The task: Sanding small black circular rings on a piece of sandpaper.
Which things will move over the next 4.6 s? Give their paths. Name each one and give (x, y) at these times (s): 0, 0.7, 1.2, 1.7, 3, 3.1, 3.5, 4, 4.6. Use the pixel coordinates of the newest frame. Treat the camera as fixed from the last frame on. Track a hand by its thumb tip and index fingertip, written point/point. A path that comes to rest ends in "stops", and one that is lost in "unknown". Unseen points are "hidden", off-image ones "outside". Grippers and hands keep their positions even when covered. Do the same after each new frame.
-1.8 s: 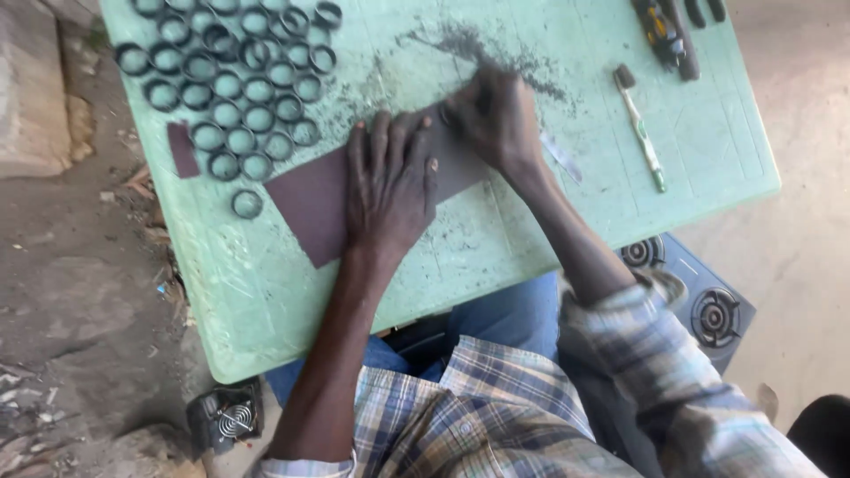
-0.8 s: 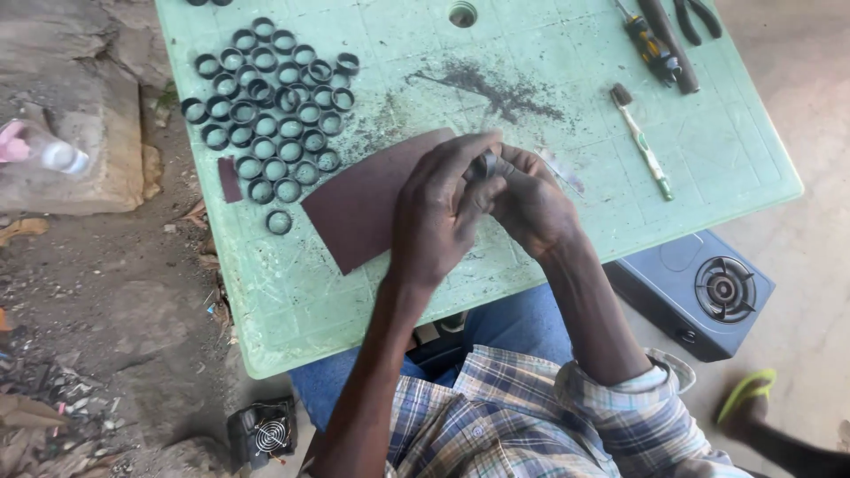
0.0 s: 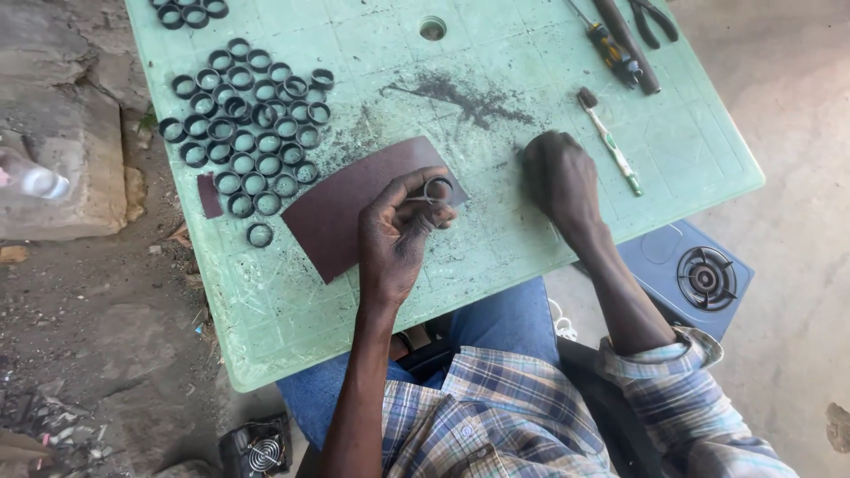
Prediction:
small black ring: (437, 190) (450, 201) (447, 196) (458, 194) (455, 192) (459, 194) (463, 202) (458, 197) (455, 191)
thin metal blade: (491, 193) (461, 206) (460, 196) (469, 192) (464, 199) (467, 199) (466, 204) (467, 191) (462, 197)
left hand: (447, 208)/(441, 175) (465, 213)/(451, 186) (469, 213)/(451, 186) (472, 212)/(458, 183) (468, 207)/(459, 180) (466, 203)/(460, 181) (465, 197)/(468, 189) (451, 183)/(466, 189) (462, 202)/(457, 173)
right hand: (534, 151)/(538, 153) (471, 212)/(473, 210) (473, 203)/(480, 200) (475, 196)/(486, 193) (470, 204)/(476, 208) (474, 201)/(480, 204) (476, 205)/(482, 211) (479, 190)/(484, 193) (471, 205)/(476, 208)

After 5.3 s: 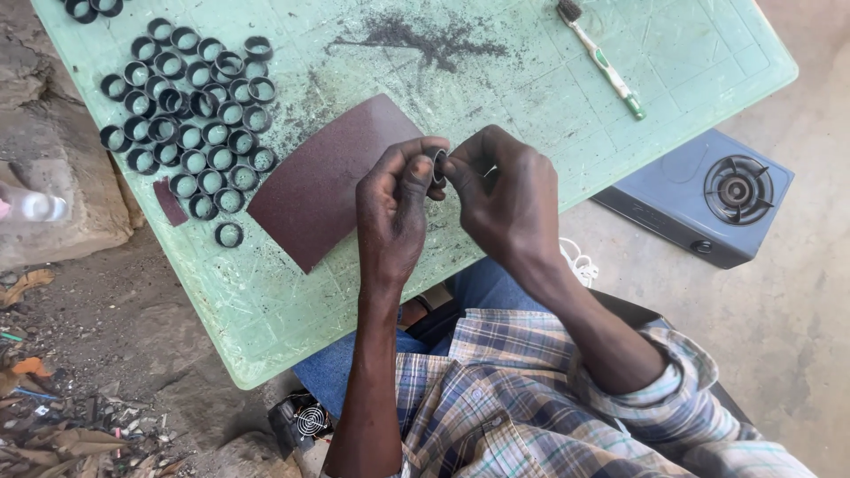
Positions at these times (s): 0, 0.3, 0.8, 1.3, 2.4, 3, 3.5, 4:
small black ring: (436, 165) (433, 159) (462, 178) (433, 165) (457, 185) (425, 173) (416, 184) (409, 169)
thin metal blade: (451, 159) (451, 159) (458, 128) (451, 167) (443, 143) (442, 153) (433, 152) (444, 180)
left hand: (436, 160)/(443, 143) (422, 157)/(436, 145) (448, 168)/(475, 179) (444, 183)/(436, 149) (442, 188)/(465, 199) (430, 189)/(427, 159) (411, 193)/(419, 159) (410, 188)/(398, 157)
right hand: (449, 170)/(458, 169) (462, 168)/(467, 165) (477, 126)/(480, 133) (458, 174)/(468, 178) (459, 140)/(470, 140) (449, 170)/(463, 167) (458, 160)/(467, 152) (454, 194)/(461, 189)

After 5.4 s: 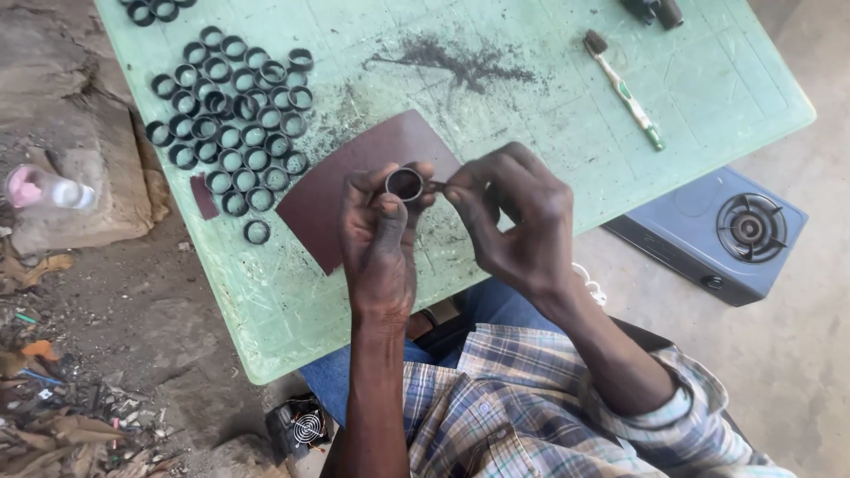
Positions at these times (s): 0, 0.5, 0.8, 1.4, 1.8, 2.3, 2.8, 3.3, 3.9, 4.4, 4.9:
small black ring: (404, 185) (399, 184) (396, 189) (410, 187) (424, 193) (428, 194) (437, 201) (436, 200) (417, 202) (416, 203) (384, 205)
thin metal blade: (438, 186) (431, 175) (430, 177) (434, 184) (442, 196) (450, 206) (472, 184) (453, 203) (473, 189) (432, 216) (445, 180)
left hand: (394, 193)/(390, 173) (391, 193)/(399, 172) (388, 197)/(399, 177) (421, 205)/(397, 172) (438, 210)/(414, 173) (432, 206)/(428, 168) (453, 219)/(427, 179) (448, 212)/(435, 174) (427, 219)/(418, 182) (427, 220)/(413, 182) (370, 219)/(391, 182)
right hand: (451, 180)/(455, 182) (445, 182)/(454, 180) (438, 180)/(449, 177) (441, 190)/(456, 187) (452, 186)/(465, 185) (470, 212)/(471, 208) (462, 201)/(452, 201) (464, 198)/(459, 192) (484, 211)/(482, 207) (448, 227)/(434, 222) (470, 192)/(466, 180)

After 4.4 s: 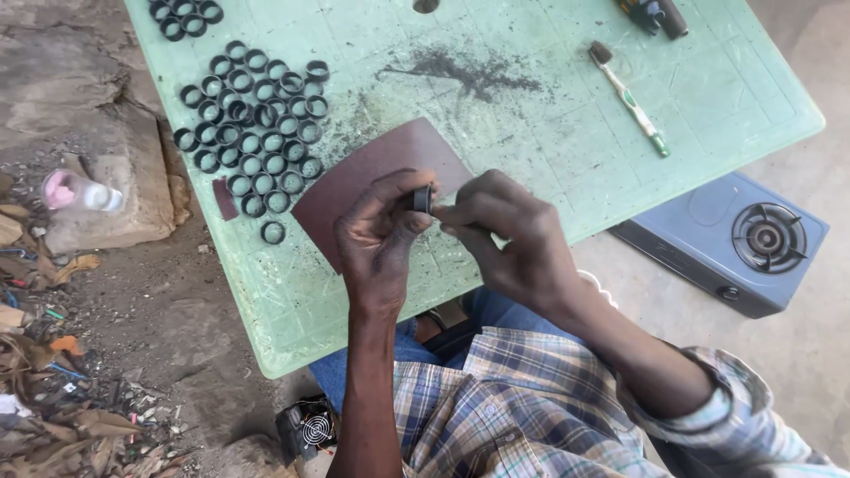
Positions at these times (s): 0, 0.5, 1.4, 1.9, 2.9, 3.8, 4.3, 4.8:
small black ring: (422, 200) (391, 202) (421, 202) (415, 200) (417, 215) (393, 208) outside outside
thin metal blade: (437, 212) (450, 178) hidden hidden (433, 214) (487, 155) (503, 162) (509, 175)
left hand: (432, 216)/(419, 180) (378, 214)/(398, 181) (407, 214)/(419, 184) (416, 213)/(415, 182) (424, 223)/(400, 175) (386, 207)/(380, 174) outside outside
right hand: (453, 223)/(439, 218) (474, 189)/(470, 178) (434, 202)/(441, 201) (435, 199)/(439, 186) (451, 203)/(449, 193) (493, 166)/(498, 166) (506, 171)/(511, 167) (510, 177)/(519, 178)

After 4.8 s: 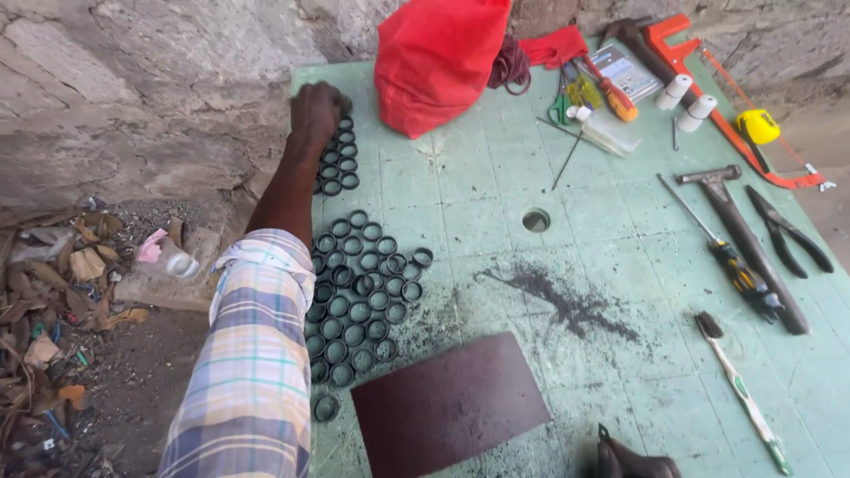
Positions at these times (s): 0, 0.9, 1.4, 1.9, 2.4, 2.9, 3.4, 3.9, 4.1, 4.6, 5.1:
small black ring: (309, 165) (326, 148) (326, 148) hidden hidden hidden hidden hidden hidden hidden hidden
small black ring: (422, 258) (443, 249) (593, 410) (565, 371) (554, 350) (572, 418) (562, 385) (554, 355) (571, 356) (566, 346) (571, 376)
thin metal blade: (603, 433) (629, 422) hidden hidden hidden outside stops
left hand: (335, 109)/(347, 102) (446, 269)/(436, 249) outside/(625, 459) (549, 460)/(501, 365) (538, 443)/(505, 370) (537, 452)/(502, 383) (551, 467)/(516, 392) (548, 459)/(514, 389) (542, 452)/(508, 380) (550, 448)/(517, 374) (551, 452)/(517, 379)
right hand: (605, 439)/(617, 445) (646, 448)/(648, 438) outside/(622, 438) (565, 434)/(548, 412) (546, 398)/(538, 381) (568, 445)/(556, 419) (551, 395)/(557, 382) (555, 381)/(557, 370) (561, 392)/(569, 378) (559, 382)/(566, 377) (565, 409)/(579, 407)

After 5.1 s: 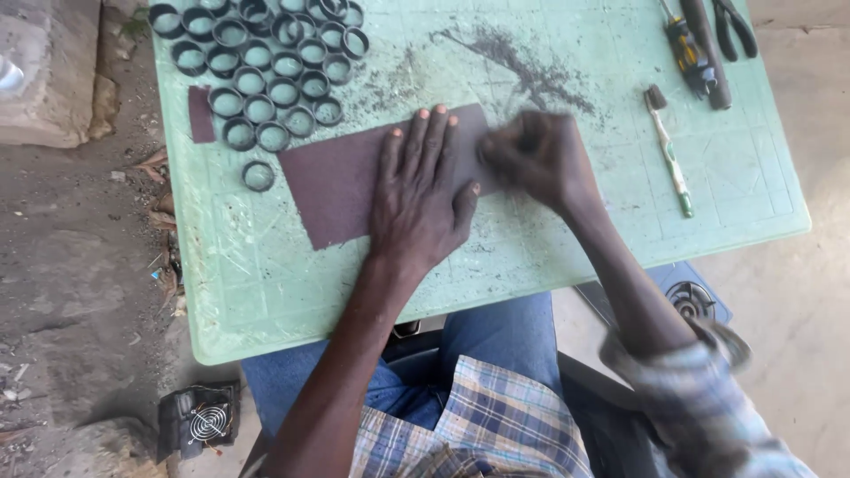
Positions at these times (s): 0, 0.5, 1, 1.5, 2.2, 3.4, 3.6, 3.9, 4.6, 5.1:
small black ring: (487, 150) (497, 169) (491, 136) (491, 121) (482, 125) (478, 122) (489, 168) (484, 134) (483, 118) (498, 155)
left hand: (475, 181)/(447, 118) (477, 176)/(449, 114) (483, 179)/(458, 119) (478, 172)/(457, 116) (475, 170)/(458, 111) (467, 175)/(459, 115) (466, 174)/(457, 115) (471, 174)/(460, 115) (470, 172)/(464, 109) (477, 181)/(467, 120)
right hand: (490, 145)/(501, 145) (496, 162)/(504, 165) (491, 133)/(501, 133) (481, 134)/(488, 109) (476, 137)/(477, 110) (476, 135)/(481, 112) (486, 181)/(490, 159) (482, 140)/(491, 119) (480, 130)/(491, 107) (490, 169)/(505, 148)

